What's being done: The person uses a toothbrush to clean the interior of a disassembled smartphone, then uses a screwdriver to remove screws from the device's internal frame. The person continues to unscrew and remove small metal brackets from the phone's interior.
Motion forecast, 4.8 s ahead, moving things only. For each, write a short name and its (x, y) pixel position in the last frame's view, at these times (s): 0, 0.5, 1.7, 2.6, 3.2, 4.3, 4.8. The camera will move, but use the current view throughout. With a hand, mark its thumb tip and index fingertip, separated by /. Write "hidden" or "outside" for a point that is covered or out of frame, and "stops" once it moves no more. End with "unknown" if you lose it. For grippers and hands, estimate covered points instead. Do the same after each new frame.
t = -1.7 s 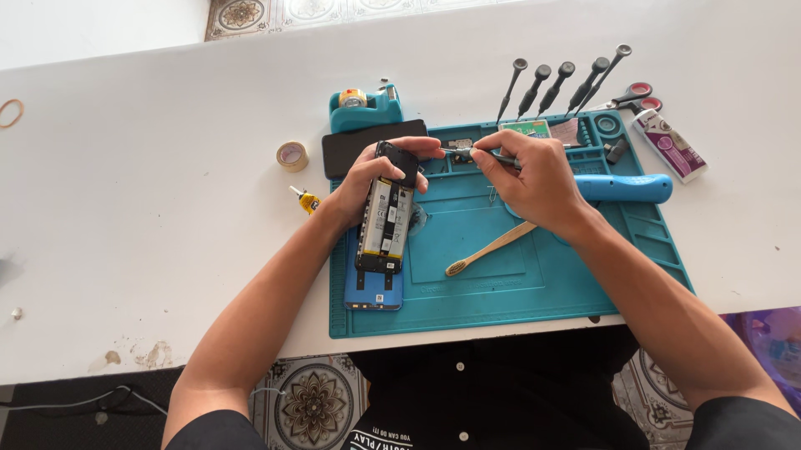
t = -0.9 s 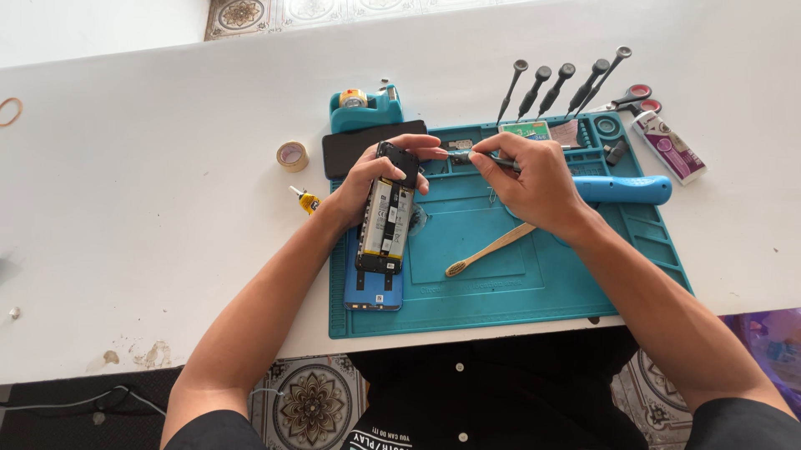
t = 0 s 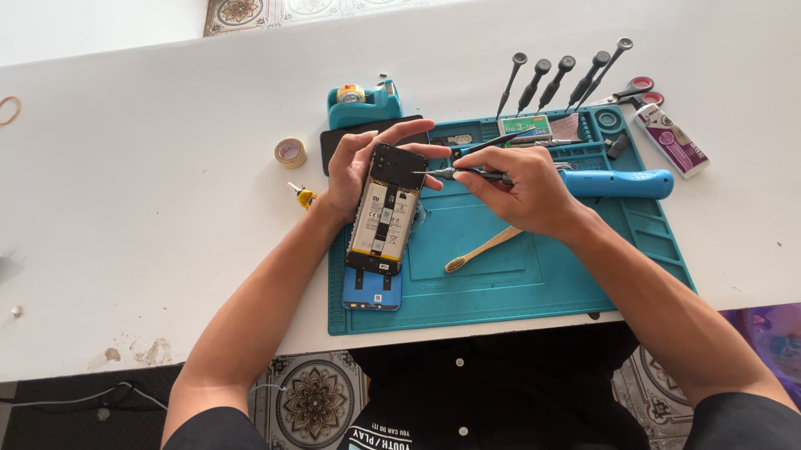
disassembled smartphone with exposed battery: (386, 210) (388, 214) (392, 224) (388, 234) stops
left hand: (370, 137)/(432, 121) (380, 142)/(437, 128) (400, 151)/(429, 123) (415, 158)/(442, 142) (416, 156)/(444, 144) (413, 147)/(410, 180) (411, 145)/(410, 181)
right hand: (460, 178)/(458, 168) (460, 177)/(459, 165) (454, 188)/(452, 171) (450, 202)/(460, 188) (452, 207)/(458, 172) (445, 209)/(454, 180) (448, 192)/(466, 195)

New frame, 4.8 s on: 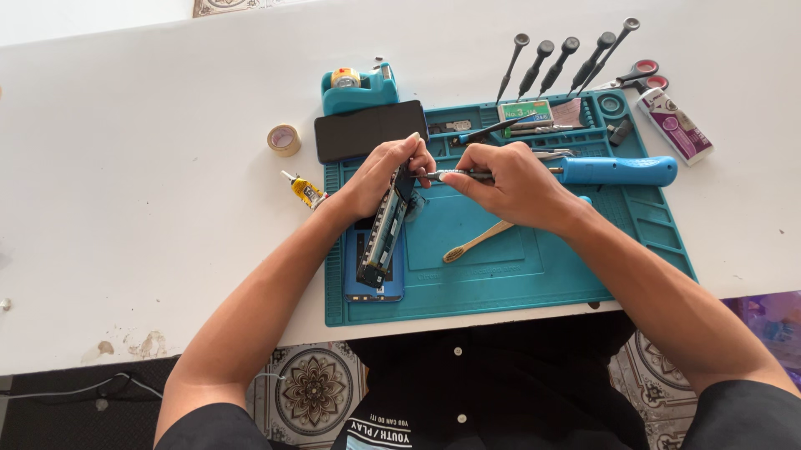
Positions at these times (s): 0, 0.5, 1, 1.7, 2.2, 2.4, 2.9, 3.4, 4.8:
gray precision screwdriver: (468, 175) (465, 176) (472, 179) (467, 181) (464, 167) (455, 159) stops
left hand: (408, 131)/(408, 168) (397, 117)/(404, 165) stops
right hand: (446, 180)/(465, 183) (446, 183)/(460, 183) (458, 166)/(471, 176) (454, 170)/(465, 177) (475, 151)/(459, 152) (465, 160)/(447, 150) (465, 153)/(450, 150) stops

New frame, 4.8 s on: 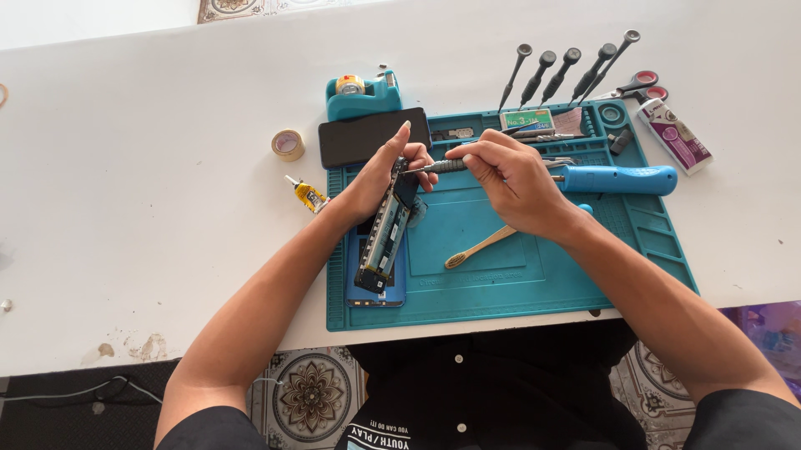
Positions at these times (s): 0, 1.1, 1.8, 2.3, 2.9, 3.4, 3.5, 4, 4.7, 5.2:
gray precision screwdriver: (456, 165) (457, 170) (459, 172) (459, 172) (458, 171) (458, 171) (458, 170) (458, 170) (460, 165) (476, 146)
left hand: (400, 124)/(411, 175) (401, 123)/(409, 173) (401, 125)/(407, 175) (401, 124)/(409, 175) (401, 123)/(408, 174) (401, 123)/(407, 175) (401, 124)/(407, 175) (401, 125)/(407, 176) (403, 126)/(414, 175) (416, 133)/(424, 148)
right hand: (464, 161)/(449, 157) (453, 177)/(456, 172) (452, 176)/(455, 175) (453, 172)/(457, 172) (453, 175)/(459, 174) (453, 173)/(458, 172) (453, 173)/(458, 172) (451, 175)/(456, 171) (452, 178)/(459, 160) (466, 157)/(474, 138)

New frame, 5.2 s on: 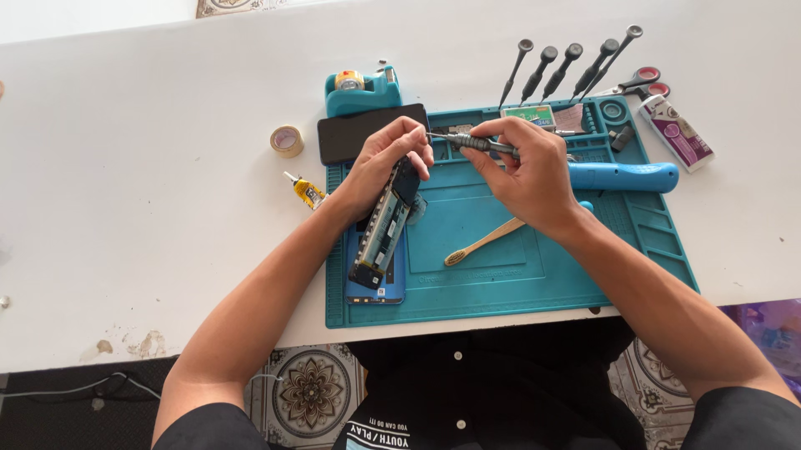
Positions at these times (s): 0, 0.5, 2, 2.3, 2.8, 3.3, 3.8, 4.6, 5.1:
disassembled smartphone with exposed battery: (384, 224) (380, 221) (407, 240) stops
gray precision screwdriver: (476, 143) (476, 143) (478, 142) (478, 143) (479, 146) (480, 144) (480, 143) (482, 146) (493, 135)
left hand: (415, 129)/(424, 144) (418, 133)/(427, 143) (422, 132)/(426, 151) (423, 133)/(427, 149) (422, 134)/(428, 150) (421, 132)/(425, 149) (421, 132)/(425, 150) (427, 139)/(429, 155) (439, 158)/(441, 167)
right hand: (465, 153)/(474, 134) (464, 154)/(474, 134) (469, 149)/(477, 137) (472, 151)/(478, 138) (469, 152)/(477, 140) (470, 150)/(478, 139) (471, 150)/(478, 138) (471, 154)/(477, 134) (479, 142)/(502, 115)

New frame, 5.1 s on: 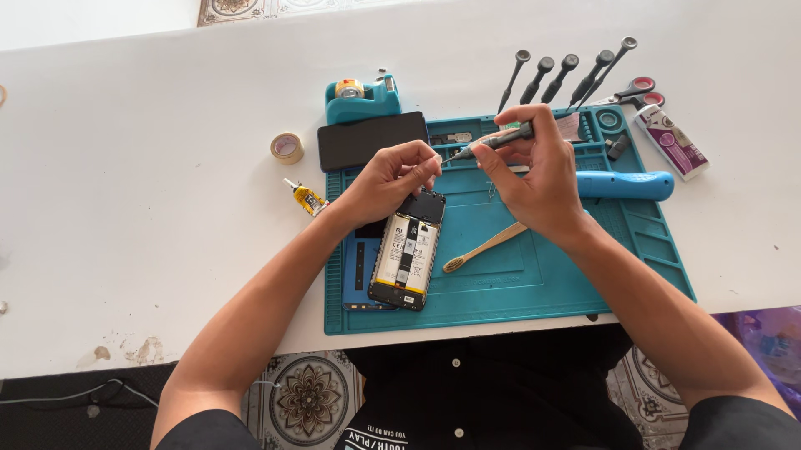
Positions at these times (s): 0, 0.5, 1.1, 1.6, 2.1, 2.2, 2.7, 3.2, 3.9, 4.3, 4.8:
gray precision screwdriver: (491, 143) (515, 126) (517, 125) (515, 126) (481, 160) (468, 169) (458, 175) (456, 183) (462, 192) stops
left hand: (437, 165)/(440, 174) (397, 127)/(400, 146) (377, 137)/(401, 150) (425, 166)/(422, 156) (401, 159)/(429, 163) (402, 161)/(432, 162) (408, 156)/(440, 164) (416, 159)/(449, 164) (401, 147)/(447, 164) stops
right hand: (477, 149)/(500, 124) (510, 131)/(553, 88) (512, 132)/(555, 83) (509, 131)/(547, 84) (477, 168)/(498, 129) (463, 179)/(480, 142) (453, 184)/(466, 147) (453, 202)/(458, 171) (449, 207)/(467, 196) stops

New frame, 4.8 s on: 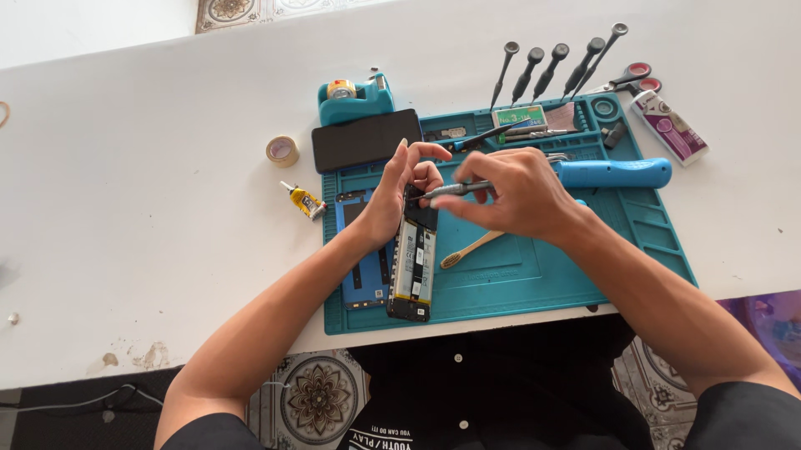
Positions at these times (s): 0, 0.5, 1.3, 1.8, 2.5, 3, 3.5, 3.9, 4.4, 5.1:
disassembled smartphone with exposed battery: (412, 254) (413, 255) (412, 255) (413, 256) (413, 256) (414, 255) (415, 255) (367, 217) (356, 211) (358, 212)
gray precision screwdriver: (458, 189) (458, 187) (457, 186) (457, 188) (460, 194) (459, 193) (458, 199) (480, 154) (459, 176) (468, 176)
left hand: (399, 143)/(447, 162) (399, 144)/(448, 165) (400, 145)/(448, 168) (404, 143)/(451, 172) (403, 145)/(451, 175) (404, 145)/(452, 176) (405, 141)/(452, 176) (268, 102)/(341, 95) (241, 108)/(327, 92) (261, 100)/(343, 103)
right hand: (444, 207)/(464, 186) (448, 214)/(449, 184) (449, 210)/(452, 177) (446, 207)/(438, 186) (447, 213)/(443, 194) (449, 211)/(444, 192) (453, 218)/(448, 201) (464, 163)/(467, 145) (455, 189)/(444, 168) (457, 185)/(457, 169)

